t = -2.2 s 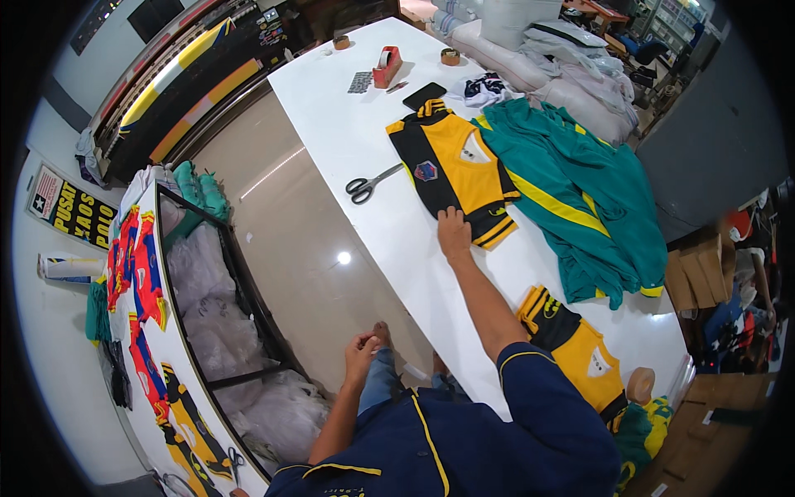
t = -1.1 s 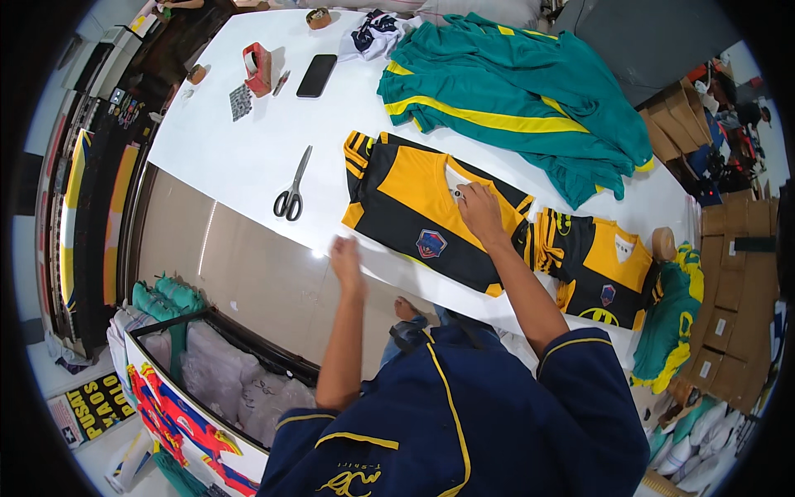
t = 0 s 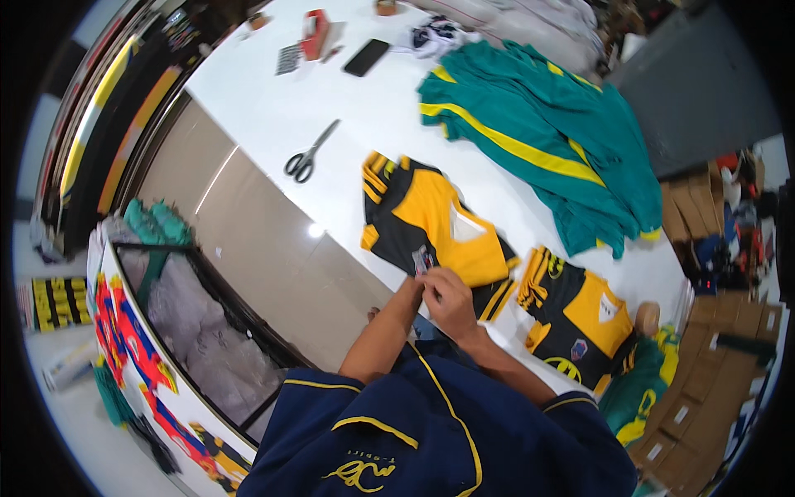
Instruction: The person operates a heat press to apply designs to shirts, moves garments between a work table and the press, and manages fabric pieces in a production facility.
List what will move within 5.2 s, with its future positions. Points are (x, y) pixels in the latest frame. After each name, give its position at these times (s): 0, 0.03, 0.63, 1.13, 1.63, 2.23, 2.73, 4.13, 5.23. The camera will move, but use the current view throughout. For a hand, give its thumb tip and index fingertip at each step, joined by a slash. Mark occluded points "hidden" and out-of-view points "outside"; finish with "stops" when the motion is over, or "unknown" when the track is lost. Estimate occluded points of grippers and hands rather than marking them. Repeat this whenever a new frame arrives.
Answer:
yellow and black jersey: (437, 234) (431, 239) (275, 417) outside (339, 495) (350, 484) (412, 494) (612, 494) (666, 470)
yellow and black jersey: (226, 455) (226, 455) (226, 455) (226, 455) (253, 459) (254, 454) (251, 468) outside (638, 496)
small printed transfer label: (422, 261) (414, 268) (249, 383) (255, 480) (321, 496) (348, 496) outside (618, 493) (662, 475)
left hand: (426, 248)/(444, 247) (426, 245)/(445, 244) (231, 388)/(226, 359) (263, 480)/(252, 477) outside/(319, 496) outside outside (622, 492)/(619, 493) (665, 473)/(661, 477)
right hand: (430, 287)/(425, 279) (424, 296)/(418, 288) (263, 392)/(256, 389) (249, 471)/(248, 469) (244, 465)/(245, 467) (235, 459)/(234, 460) (221, 477)/(219, 470) outside outside

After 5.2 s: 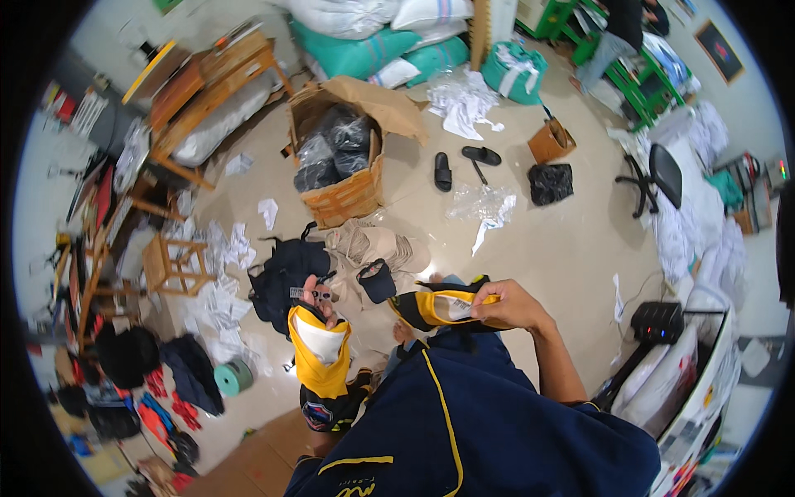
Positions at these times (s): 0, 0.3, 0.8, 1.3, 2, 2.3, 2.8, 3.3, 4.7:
yellow and black jersey: (322, 363) (339, 249) (431, 62) (477, 9) (511, 28) (525, 37) (548, 53) (582, 89) (420, 439)
yellow and black jersey: (445, 307) (483, 242) (544, 122) (524, 94) (504, 88) (514, 118) (489, 187) (422, 184) (370, 251)
small printed transfer label: (313, 294) (350, 182) (451, 38) (507, 16) (544, 48) (561, 59) (586, 78) (619, 133) (362, 457)
left hand: (299, 296)/(311, 275) (338, 179)/(353, 166) (443, 36)/(460, 34) (505, 14)/(518, 20) (546, 43)/(555, 52) (562, 53)/(571, 61) (591, 74)/(598, 86) (625, 127)/(627, 142) (370, 467)/(350, 462)
right hand: (475, 312)/(476, 311) (497, 243)/(498, 244) (545, 132)/(546, 136) (537, 99)/(535, 103) (502, 93)/(501, 95) (518, 120)/(516, 124) (478, 194)/(476, 197) (419, 185)/(414, 185) (360, 249)/(360, 244)

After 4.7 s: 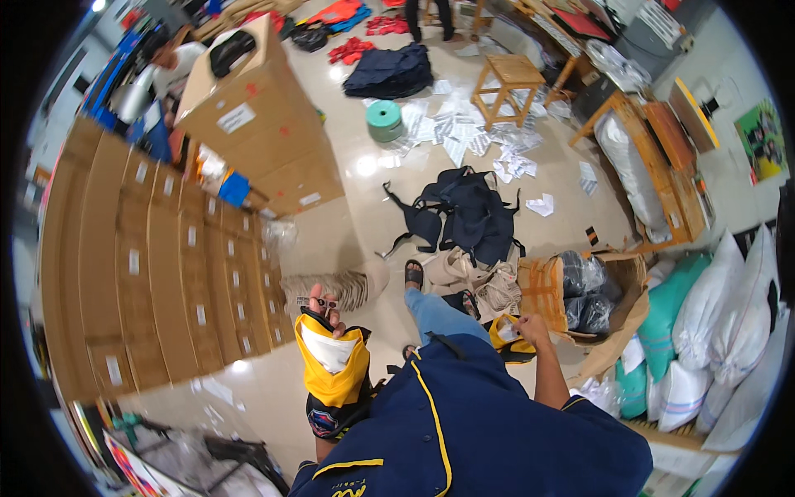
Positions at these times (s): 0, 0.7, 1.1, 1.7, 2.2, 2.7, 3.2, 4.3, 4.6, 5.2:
yellow and black jersey: (335, 373) (363, 117) (411, 30) (519, 35) (603, 69) (634, 80) (648, 99) (666, 121) (652, 103) (663, 101)
yellow and black jersey: (509, 337) (505, 190) (533, 139) (588, 116) (652, 138) (707, 180) (686, 216) (705, 183) stops
small printed transfer label: (318, 302) (387, 82) (440, 17) (546, 38) (626, 86) (649, 96) (652, 104) (680, 124) (673, 128) (686, 122)
left hand: (303, 305)/(313, 285) (381, 78)/(396, 72) (432, 15)/(447, 15) (541, 34)/(552, 38) (623, 79)/(631, 88) (647, 91)/(652, 98) (652, 95)/(655, 102) (680, 125)/(675, 130) (664, 98)/(665, 103) (665, 88)/(662, 81)
right hand: (514, 329)/(517, 328) (516, 195)/(518, 199) (542, 146)/(544, 151) (606, 125)/(606, 127) (658, 150)/(656, 155) (717, 182)/(715, 185) (698, 234)/(696, 237) (687, 130)/(687, 130) (674, 134)/(672, 130) (682, 123)/(679, 123)

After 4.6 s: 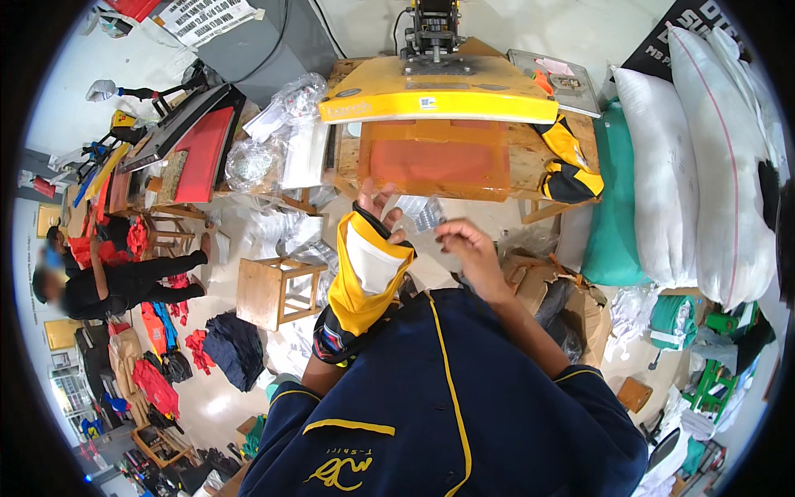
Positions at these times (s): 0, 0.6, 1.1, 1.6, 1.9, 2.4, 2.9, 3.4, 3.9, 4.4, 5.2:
yellow and black jersey: (363, 283) (367, 259) (440, 252) (502, 238) (509, 255) (447, 219) (433, 176) hidden hidden hidden (433, 191)
small printed transfer label: (435, 224) (442, 199) (390, 216) (524, 217) (571, 191) hidden hidden hidden hidden hidden hidden
left hand: (357, 200)/(372, 181) (335, 188)/(316, 166) (384, 262)/(370, 232) (472, 214)/(461, 178) (473, 244)/(478, 236) (374, 212)/(367, 212) (356, 148)/(355, 141) (345, 165)/(341, 156) (383, 183)/(378, 171) (397, 191)/(390, 175) (353, 139)/(350, 133)
right hand: (447, 240)/(437, 233) (440, 235)/(435, 237) (428, 237)/(425, 228) (560, 242)/(553, 234) (590, 234)/(582, 219) (537, 211)/(545, 207) (517, 154)/(521, 146) (522, 156)/(528, 145) (491, 183)/(497, 171) (476, 184)/(483, 172) (527, 146)/(534, 142)

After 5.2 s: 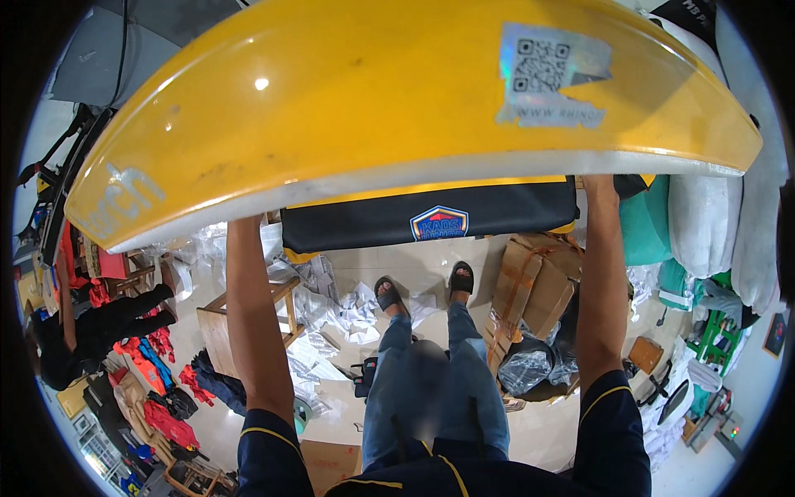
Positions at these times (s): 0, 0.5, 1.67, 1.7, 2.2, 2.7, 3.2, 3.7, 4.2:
yellow and black jersey: (429, 211) (428, 213) (430, 178) (431, 177) (435, 185) (435, 188) (429, 197) (427, 201) (427, 204)
left hand: (276, 143)/(271, 132) (275, 148)/(271, 138) (394, 153)/(379, 107) (394, 153)/(379, 107) (398, 152)/(374, 109) (421, 161)/(403, 121) (424, 161)/(406, 131) (417, 162)/(396, 136) (416, 164)/(394, 137)
right hand: (567, 118)/(574, 111) (575, 105)/(584, 100) (475, 133)/(475, 110) (474, 133)/(473, 111) (456, 106)/(452, 95) (447, 104)/(449, 87) (448, 150)/(458, 131) (441, 154)/(457, 124) (443, 153)/(459, 124)

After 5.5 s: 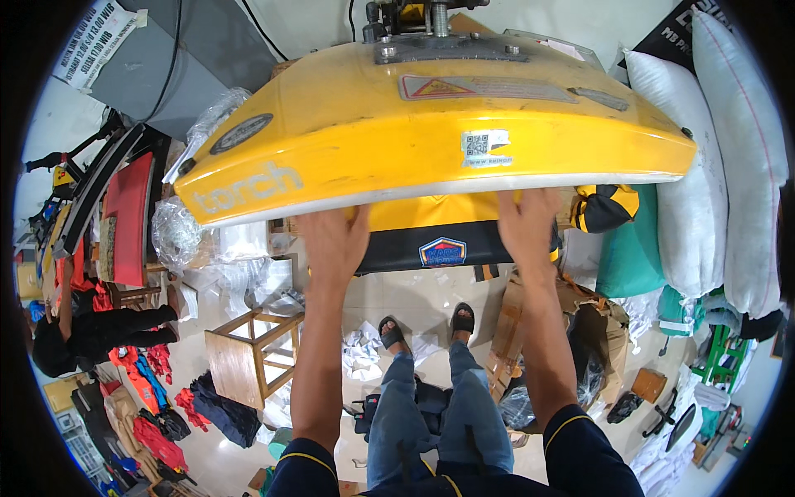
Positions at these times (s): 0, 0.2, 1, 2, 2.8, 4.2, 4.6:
yellow and black jersey: (437, 224) (438, 227) (436, 224) (425, 247) (436, 236) hidden hidden
yellow heat press top with handle: (437, 118) (437, 118) (437, 118) (437, 118) (437, 118) (437, 118) (419, 157)
left hand: (365, 197)/(350, 172) (350, 240)/(325, 208) (363, 249)/(334, 215) (413, 222)/(399, 192) (416, 196)/(405, 175) (281, 380)/(267, 356) (226, 346)/(203, 285)
right hand: (506, 185)/(518, 164) (531, 220)/(545, 194) (511, 227)/(532, 195) (443, 207)/(454, 183) (442, 189)/(457, 168) unknown

